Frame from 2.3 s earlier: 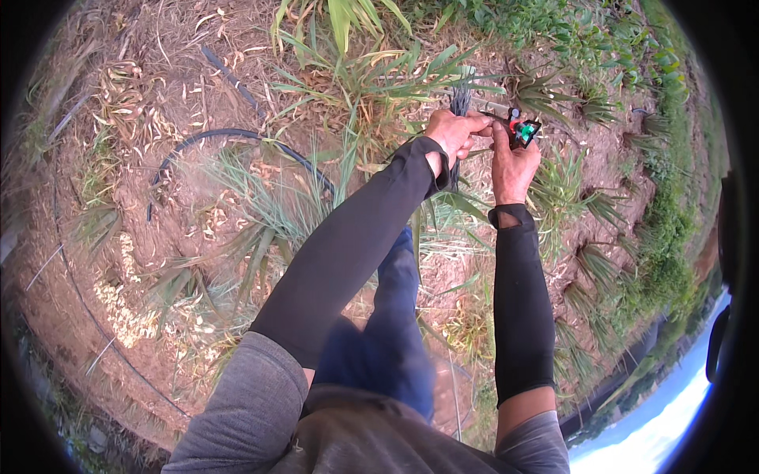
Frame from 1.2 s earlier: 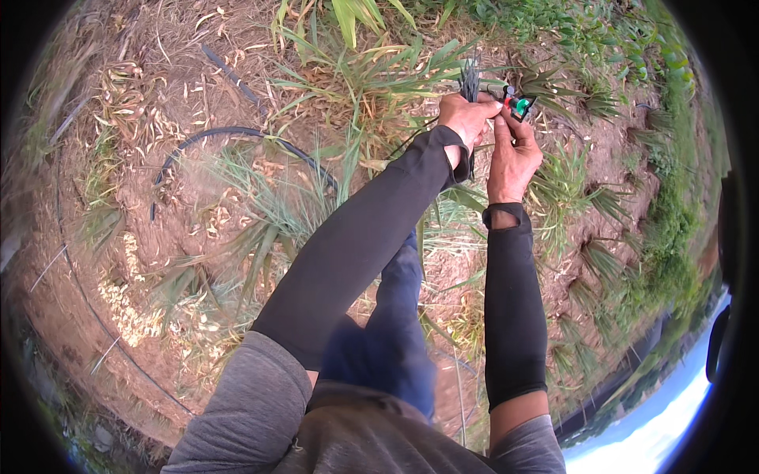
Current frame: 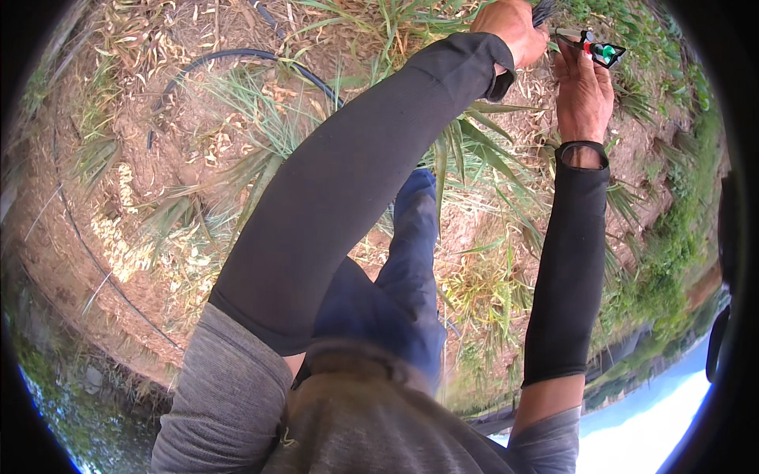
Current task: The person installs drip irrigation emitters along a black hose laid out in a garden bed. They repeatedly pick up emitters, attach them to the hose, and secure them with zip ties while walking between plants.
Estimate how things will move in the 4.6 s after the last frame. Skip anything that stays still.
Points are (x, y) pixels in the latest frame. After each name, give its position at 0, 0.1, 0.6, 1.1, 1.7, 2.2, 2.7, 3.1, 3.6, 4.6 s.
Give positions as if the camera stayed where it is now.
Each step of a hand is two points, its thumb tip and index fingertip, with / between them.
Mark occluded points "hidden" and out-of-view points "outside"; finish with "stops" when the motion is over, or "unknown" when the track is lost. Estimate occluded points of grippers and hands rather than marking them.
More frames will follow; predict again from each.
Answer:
bundle of black zip ties: (540, 14) (540, 9) (548, 0) (522, 9) (525, 6) (524, 8) (484, 39) (342, 162) (321, 206) (320, 217)
green and red sprinkler emitter on thin tube: (600, 51) (601, 47) (594, 77) (595, 93) (589, 97) (595, 91) (603, 108) (605, 116) (593, 95) (585, 112)
left hand: (542, 33)/(528, 26) (542, 28)/(530, 22) (548, 22)/(540, 13) (553, 38)/(547, 36) (556, 37)/(550, 36) (560, 41)/(553, 36) (518, 40)/(515, 43) (369, 152)/(369, 150) (340, 195)/(342, 193) (338, 211)/(341, 211)
right hand: (588, 53)/(580, 44) (589, 49)/(579, 39) (571, 36)/(565, 32) (569, 43)/(560, 34) (563, 45)/(560, 44) (572, 50)/(569, 48) (572, 54)/(572, 49) (575, 59)/(575, 55) (579, 53)/(566, 44) (566, 64)/(566, 58)

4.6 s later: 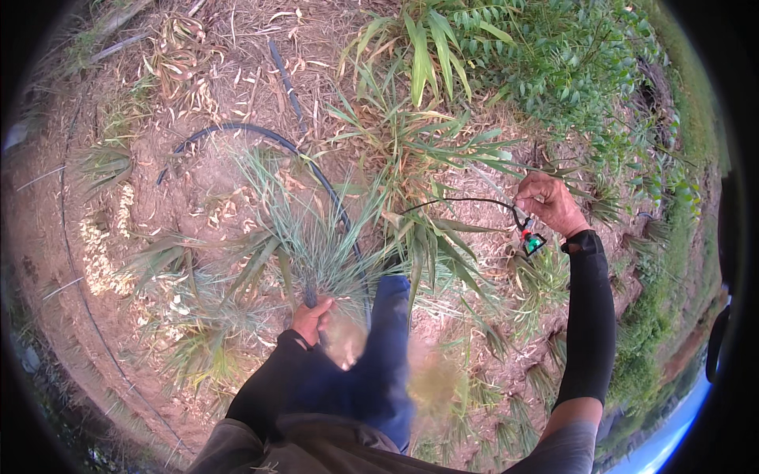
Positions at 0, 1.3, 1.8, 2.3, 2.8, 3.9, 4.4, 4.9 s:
bundle of black zip ties: (312, 303) (313, 310) (319, 305) (317, 311) (303, 322) (280, 344) (231, 385) (198, 410)
green and red sprinkler emitter on thin tube: (530, 241) (520, 240) (517, 234) (521, 237) (521, 222) (555, 195) hidden hidden
left hand: (328, 301)/(330, 302) (327, 302)/(331, 304) (334, 299)/(338, 301) (329, 302)/(333, 303) (314, 311)/(320, 313) (287, 344)/(299, 345) (249, 381)/(257, 377) (199, 414)/(203, 414)
right hand: (521, 205)/(522, 200) (520, 215)/(512, 204) (513, 204)/(512, 202) (511, 220)/(518, 198) (509, 205)/(515, 191) (515, 208)/(525, 188) (378, 326)/(380, 311) (192, 415)/(197, 407)

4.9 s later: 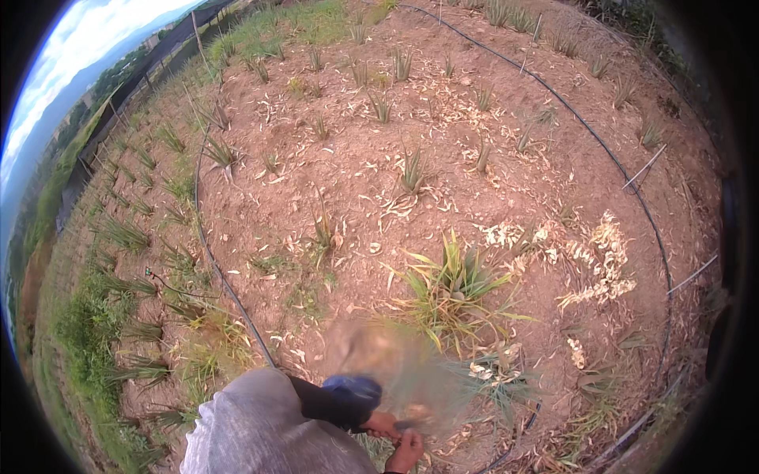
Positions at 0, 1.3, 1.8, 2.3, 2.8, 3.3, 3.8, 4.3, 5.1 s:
bundle of black zip ties: (404, 425) (573, 351) (598, 311) (639, 252) (652, 260) (675, 259) (681, 258) (699, 247) (708, 251)
left hand: (400, 439)/(393, 443) (578, 362)/(573, 373) (602, 310)/(600, 321) (643, 260)/(641, 266) (655, 266)/(652, 267) (677, 267)/(675, 266) (683, 262)/(682, 266) (701, 251)/(700, 253) (708, 253)/(707, 252)
right hand: (408, 433)/(407, 430) (602, 374)/(601, 375) (625, 353)/(623, 354) (654, 277)/(651, 276) (665, 269)/(662, 270) (688, 275)/(686, 274) (694, 283)/(694, 281) (708, 275)/(709, 275) (708, 261)/(708, 260)

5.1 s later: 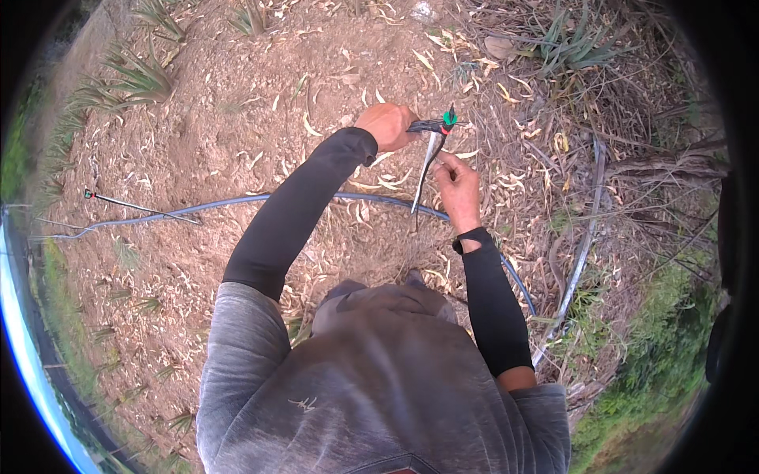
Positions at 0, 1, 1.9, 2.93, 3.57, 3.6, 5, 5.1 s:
bundle of black zip ties: (415, 126) (400, 155) (407, 157) (400, 140) (407, 134) (407, 134) (411, 142) (411, 141)
green and red sprinkler emitter on thin tube: (448, 121) (448, 121) (450, 122) (451, 122) (458, 126) (458, 124) (463, 115) (462, 116)
left hand: (417, 135)/(413, 127) (427, 159)/(429, 164) (432, 157)/(437, 158) (427, 151)/(429, 143) (427, 151)/(434, 143) (428, 150)/(434, 143) (431, 135)/(434, 136) (430, 134)/(433, 135)
right hand: (439, 167)/(439, 154) (441, 165)/(441, 159) (441, 173)/(439, 166) (452, 161)/(445, 155) (445, 134)/(441, 127) stops

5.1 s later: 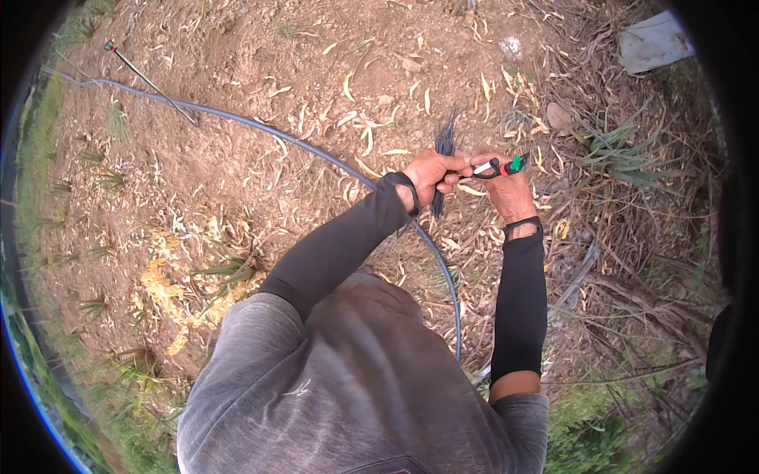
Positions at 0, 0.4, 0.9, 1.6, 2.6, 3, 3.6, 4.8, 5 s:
bundle of black zip ties: (444, 156) (443, 151) (441, 145) (460, 143) (446, 159) (447, 154) (416, 155) (440, 168) (437, 171)
left hand: (465, 161)/(467, 163) (467, 158)/(470, 161) (464, 157)/(464, 160) (478, 163)/(471, 168) (469, 168)/(466, 173) (471, 167)/(463, 171) (439, 158)/(437, 164) (455, 179)/(454, 165) (458, 182)/(454, 171)
right hand: (479, 170)/(476, 160) (476, 163)/(468, 147) (479, 162)/(479, 149) (483, 160)/(484, 158) (475, 168)/(475, 167) (489, 165)/(481, 159) (465, 172)/(466, 176) (472, 182)/(477, 179) (476, 182)/(482, 178)

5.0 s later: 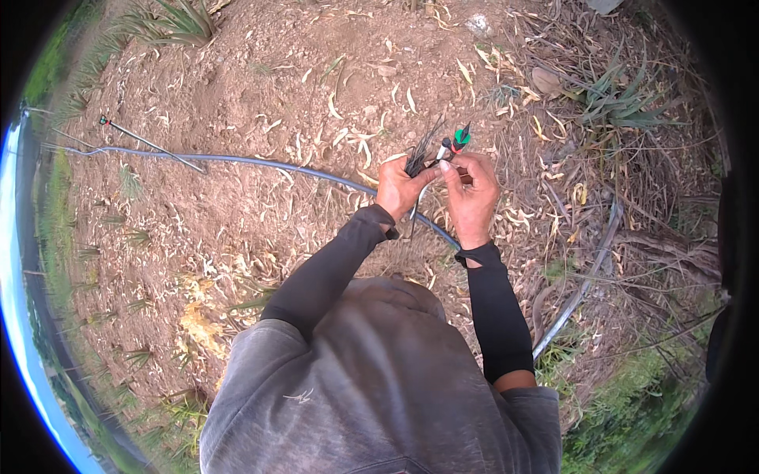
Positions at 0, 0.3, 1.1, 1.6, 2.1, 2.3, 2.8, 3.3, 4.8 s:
bundle of black zip ties: (414, 166) (382, 179) (274, 261) (197, 272) (161, 255) (144, 228) (111, 178) (112, 156) (123, 133)
left hand: (436, 171)/(432, 161) (405, 178)/(405, 173) (281, 249)/(288, 259) (199, 263)/(206, 267) (163, 246)/(166, 246) (145, 219)/(149, 220) (113, 170)/(118, 168) (113, 153)/(118, 153) (124, 135)/(124, 139)
right hand: (447, 166)/(453, 160) (450, 164)/(456, 160) (291, 233)/(296, 238) (203, 257)/(208, 256) (158, 238)/(160, 235) (145, 209)/(147, 208) (137, 135)/(141, 128) (135, 139)/(139, 134) (124, 142)/(128, 140)

